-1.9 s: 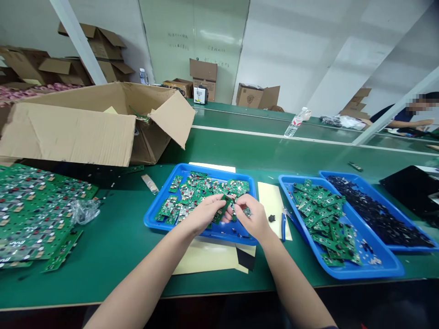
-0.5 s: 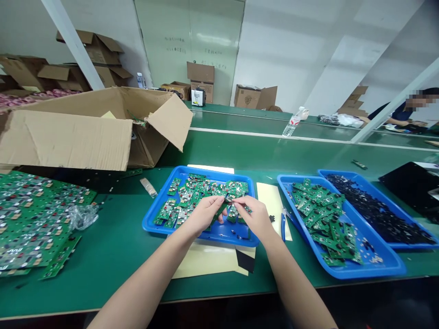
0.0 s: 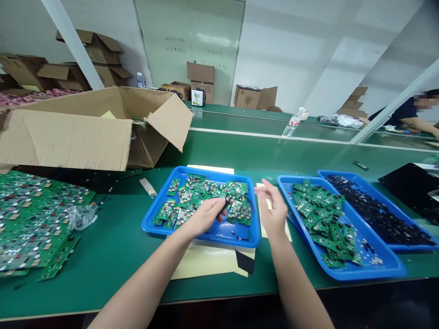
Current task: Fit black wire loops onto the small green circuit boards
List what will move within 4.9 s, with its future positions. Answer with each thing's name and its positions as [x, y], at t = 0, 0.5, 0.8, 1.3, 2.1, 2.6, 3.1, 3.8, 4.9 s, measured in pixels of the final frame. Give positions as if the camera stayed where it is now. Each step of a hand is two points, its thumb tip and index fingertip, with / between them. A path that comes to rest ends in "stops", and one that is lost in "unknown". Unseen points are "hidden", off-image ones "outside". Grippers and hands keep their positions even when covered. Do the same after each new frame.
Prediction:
small green circuit board: [224, 207] [221, 202] [222, 205] [225, 205] [229, 210] [231, 215] [224, 203] [225, 201] [230, 207]
thin black strip: [237, 201] [240, 198] [240, 201] [254, 218] [248, 227] [242, 203] [242, 203] [243, 204] [248, 220]
left hand: [227, 199]/[229, 213] [230, 209]/[233, 191] [231, 208]/[233, 198] [226, 207]/[232, 198] [232, 210]/[236, 202] [234, 211]/[238, 207] [230, 208]/[235, 198] [224, 205]/[232, 196] [228, 208]/[236, 199]
right hand: [262, 195]/[262, 183] [236, 205]/[234, 206] [238, 207]/[232, 207] [239, 204]/[233, 216] [233, 208]/[236, 210] [241, 204]/[237, 203] [252, 199]/[249, 198] [237, 204]/[231, 205] [234, 206]/[234, 215]

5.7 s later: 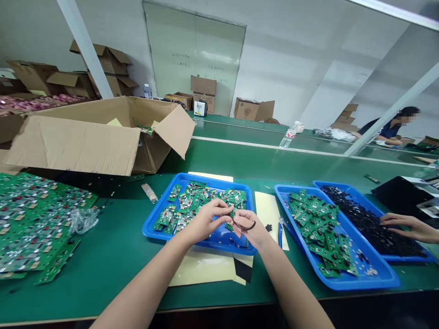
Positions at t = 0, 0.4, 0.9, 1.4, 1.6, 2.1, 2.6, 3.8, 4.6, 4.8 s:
small green circuit board: [232, 216] [216, 211] [239, 217] [298, 213] [317, 212] hidden hidden hidden hidden hidden
small green circuit board: hidden hidden hidden hidden hidden [213, 205] [216, 207] [218, 216] [225, 222] [225, 221]
thin black strip: [247, 228] [243, 200] [248, 191] [247, 194] [247, 196] [247, 200] [233, 208] [239, 213] [235, 216] [235, 214]
left hand: [231, 218]/[238, 215] [229, 209]/[231, 219] [235, 215]/[238, 213] [209, 208]/[204, 205] [210, 209]/[207, 205] [219, 211]/[214, 207] [229, 209]/[225, 207] [227, 205]/[228, 209] [231, 213]/[230, 223] [229, 209]/[228, 221]
right hand: [232, 218]/[236, 226] [241, 209]/[241, 206] [247, 207]/[250, 191] unknown

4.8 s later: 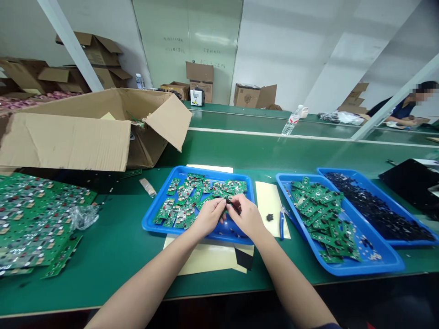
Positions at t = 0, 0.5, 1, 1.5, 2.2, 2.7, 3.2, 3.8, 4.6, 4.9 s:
small green circuit board: [224, 213] [225, 208] [221, 202] [223, 203] [218, 193] [225, 199] [229, 205] [231, 205] [217, 196] [228, 203]
thin black strip: [234, 206] [238, 200] [239, 198] [240, 195] [232, 200] [233, 211] [234, 211] [240, 195] hidden hidden
left hand: [227, 201]/[227, 213] [228, 200]/[226, 215] [227, 203]/[233, 194] [227, 206]/[235, 194] [222, 198]/[225, 186] [226, 204]/[229, 191] [230, 209]/[233, 198] [231, 211]/[237, 205] [223, 201]/[229, 190] [223, 203]/[232, 196]
right hand: [229, 206]/[231, 204] [235, 201]/[231, 202] [242, 197]/[240, 187] [236, 201]/[234, 201] [235, 203]/[228, 199] [229, 208]/[232, 214] [229, 207]/[233, 213] [242, 198]/[239, 191] [236, 202]/[232, 202] [232, 203]/[231, 211]

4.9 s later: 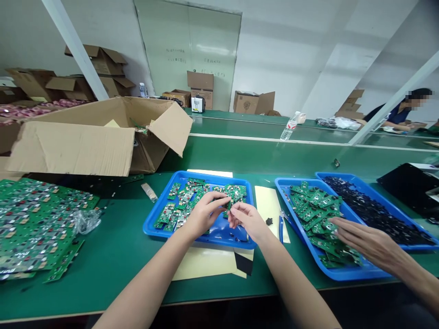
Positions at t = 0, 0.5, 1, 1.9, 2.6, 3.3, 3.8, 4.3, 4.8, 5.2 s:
small green circuit board: [227, 207] [229, 207] [229, 208] [226, 218] [228, 207] [226, 220] [225, 212] [228, 214] [262, 199] [332, 229]
thin black strip: hidden hidden hidden [232, 210] [229, 201] hidden hidden hidden hidden hidden
left hand: [223, 207]/[232, 200] [226, 210]/[235, 201] [225, 209]/[233, 199] [231, 215]/[231, 224] [230, 208]/[233, 194] [228, 211]/[236, 204] [226, 201]/[228, 196] [223, 202]/[224, 202] [227, 203]/[228, 192] [228, 205]/[230, 202]
right hand: [231, 207]/[231, 215] [231, 210]/[236, 216] [233, 208]/[237, 215] [231, 214]/[235, 219] [232, 208]/[227, 202] [232, 210]/[233, 215] [239, 204]/[239, 205] [229, 212]/[233, 195] [255, 198]/[259, 186] [334, 233]/[337, 221]

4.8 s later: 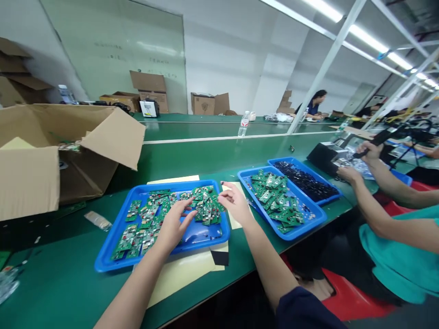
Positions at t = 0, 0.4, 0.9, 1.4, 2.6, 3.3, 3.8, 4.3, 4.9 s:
small green circuit board: [227, 197] [285, 206] hidden hidden hidden hidden hidden hidden hidden
yellow backing sheet with black strips: [217, 259] [217, 259] [217, 259] [217, 259] [217, 259] [217, 259] [220, 266] [216, 269] [245, 294]
left hand: [195, 210]/[195, 199] [196, 212]/[199, 208] [196, 213]/[199, 211] [195, 213]/[199, 210] [141, 319]/[143, 302] [174, 296]/[171, 271] [176, 288]/[170, 266] [176, 281]/[170, 262] [184, 275]/[179, 260]
right hand: [221, 198]/[223, 186] [286, 209]/[287, 199] [240, 214]/[236, 212] [246, 214]/[241, 213] [241, 213]/[243, 208] [229, 270]/[224, 255] [231, 270]/[224, 264] [243, 285]/[235, 283] [304, 291]/[301, 288]

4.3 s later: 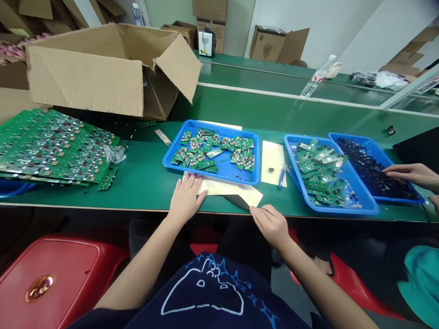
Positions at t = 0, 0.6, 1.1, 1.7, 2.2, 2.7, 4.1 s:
yellow backing sheet with black strips: [237, 196] [257, 215] [218, 201] [222, 192] [226, 194] [225, 195] [219, 188]
thin black strip: hidden hidden hidden hidden hidden [206, 189] [297, 156]
left hand: [206, 190]/[203, 179] [211, 189]/[209, 180] [180, 189]/[189, 187] [201, 196]/[196, 183] [197, 197]/[192, 178] [195, 193]/[201, 187] [201, 166]/[194, 166]
right hand: [255, 214]/[248, 210] [313, 233]/[312, 229] [258, 227]/[252, 225] [252, 203]/[246, 198] [198, 191]/[193, 190] [214, 187]/[211, 188] [302, 121]/[296, 127]

